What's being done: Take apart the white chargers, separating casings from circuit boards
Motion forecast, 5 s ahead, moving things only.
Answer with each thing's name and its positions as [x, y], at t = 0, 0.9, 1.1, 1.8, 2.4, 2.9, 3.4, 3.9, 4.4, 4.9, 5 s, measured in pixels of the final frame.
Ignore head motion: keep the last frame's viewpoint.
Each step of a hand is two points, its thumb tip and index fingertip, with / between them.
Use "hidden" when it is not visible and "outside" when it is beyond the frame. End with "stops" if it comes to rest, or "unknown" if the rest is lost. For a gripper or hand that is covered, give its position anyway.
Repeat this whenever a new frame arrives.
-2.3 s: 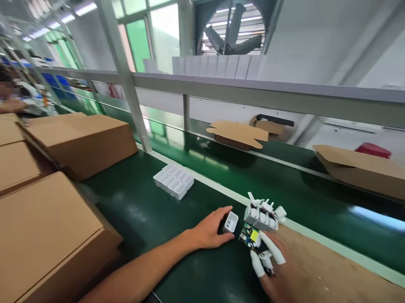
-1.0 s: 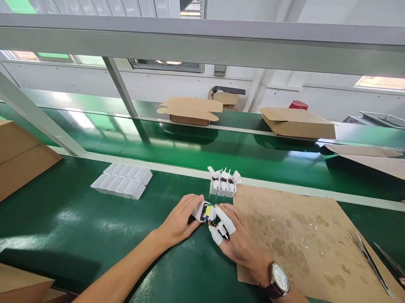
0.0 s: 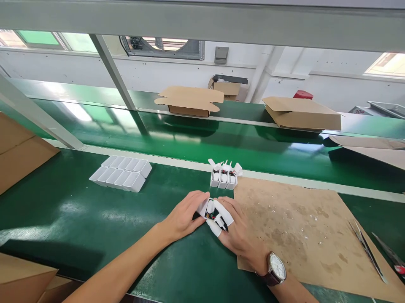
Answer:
white charger casing: [204, 208] [211, 209] [212, 210] [207, 207] [204, 208] [206, 205] [213, 207] [214, 208] [196, 178] [201, 172] [198, 171]

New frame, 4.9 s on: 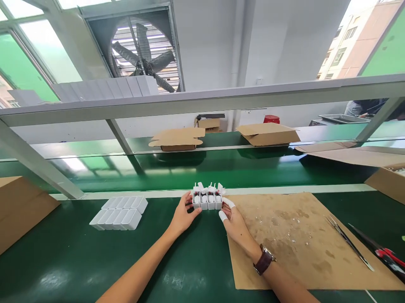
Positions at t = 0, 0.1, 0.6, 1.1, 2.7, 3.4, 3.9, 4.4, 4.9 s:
white charger casing: [197, 200] [194, 200] [191, 197] [187, 180] [141, 170] stops
row of white chargers: [211, 200] [209, 200] [202, 202] [197, 183] [150, 169] stops
white charger casing: hidden hidden hidden hidden hidden [182, 208] [191, 203] [191, 204] [192, 199]
left hand: [200, 206]/[191, 192] [201, 207]/[189, 191] [209, 208]/[183, 186] [201, 187]/[180, 170] unknown
right hand: [218, 211]/[220, 197] [217, 212]/[218, 198] [215, 220]/[209, 204] [222, 229]/[208, 217] [221, 226]/[209, 221] [208, 215]/[212, 221] [209, 215]/[213, 223] [212, 221]/[212, 225] [202, 227]/[203, 212]

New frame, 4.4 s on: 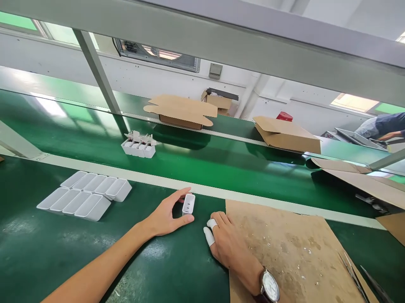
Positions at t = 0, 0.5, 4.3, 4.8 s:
right hand: [209, 228]/[209, 233] [198, 236]/[201, 215] [204, 224]/[202, 209] [202, 227]/[203, 221]

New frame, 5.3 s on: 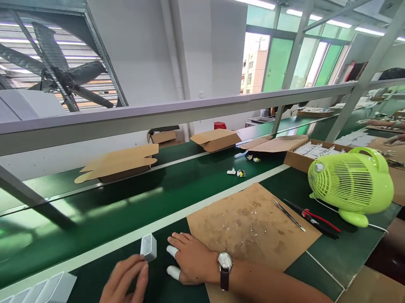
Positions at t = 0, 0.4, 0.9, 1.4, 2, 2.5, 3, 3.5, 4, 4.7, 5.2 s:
white charger casing: [149, 247] [149, 247] [149, 247] [149, 249] [151, 249] [151, 249] [150, 248] [141, 266] [140, 273] [142, 274] [142, 283]
green circuit board with white plug cap: [240, 173] [240, 173] [240, 173] [229, 203] [218, 229] stops
green circuit board with white plug cap: [256, 159] [256, 159] [256, 159] [256, 159] [256, 159] [221, 203] [189, 244] [160, 281] [167, 280] [153, 269] [146, 281]
left hand: [144, 267]/[145, 265] [146, 257]/[132, 236] [150, 257]/[144, 234] [148, 261]/[148, 239] [149, 259]/[148, 241] [149, 258]/[148, 243] [150, 261]/[148, 243] [145, 278]/[143, 256] [145, 289]/[143, 260] [150, 283]/[146, 252] [153, 286]/[148, 254]
right hand: [167, 270]/[168, 247] [169, 272]/[168, 248] [184, 239]/[178, 223] unknown

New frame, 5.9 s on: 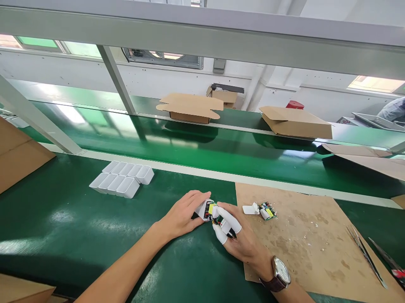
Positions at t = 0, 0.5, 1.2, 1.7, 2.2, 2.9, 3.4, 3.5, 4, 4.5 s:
white charger casing: [204, 210] [203, 210] [210, 214] [211, 211] [209, 210] [211, 211] [212, 210] [212, 209] [212, 210] [217, 211]
left hand: [205, 215]/[212, 193] [206, 216]/[212, 194] [207, 224]/[214, 196] [206, 210]/[208, 187] [212, 218]/[208, 186] [206, 211]/[207, 187] [207, 213]/[208, 188] [207, 213]/[206, 187] [210, 219]/[205, 185] [211, 217]/[208, 190]
right hand: [220, 222]/[218, 207] [220, 222]/[217, 205] [221, 225]/[216, 207] [217, 216]/[210, 205] [221, 217]/[211, 211] [217, 216]/[210, 204] [219, 219]/[209, 206] [220, 218]/[211, 206] [221, 211]/[215, 202] [224, 207]/[213, 203]

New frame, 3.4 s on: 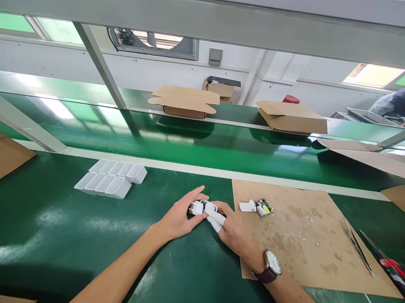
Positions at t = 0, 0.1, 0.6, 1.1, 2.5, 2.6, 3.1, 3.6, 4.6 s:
white charger casing: [208, 209] [208, 209] [208, 210] [213, 210] [228, 187] stops
green circuit board with white plug cap: [264, 208] [264, 208] [264, 208] [264, 208] [264, 208] [264, 208] [264, 208] [265, 209] [208, 224]
white charger casing: hidden hidden hidden hidden hidden [187, 172] [172, 191] [191, 202] [190, 207]
left hand: [203, 212]/[203, 187] [203, 213]/[201, 186] [206, 219]/[200, 184] [206, 217]/[203, 190] [211, 193]/[211, 172] [190, 187]/[191, 171] [173, 189]/[167, 194] [191, 208]/[192, 200] [193, 221]/[193, 192]
right hand: [215, 218]/[205, 206] [217, 218]/[207, 206] [217, 210]/[211, 201] [220, 206]/[209, 202] [201, 242]/[202, 245] [202, 241]/[200, 245] [202, 237]/[198, 234] [261, 214]/[260, 196] [214, 242]/[207, 212]

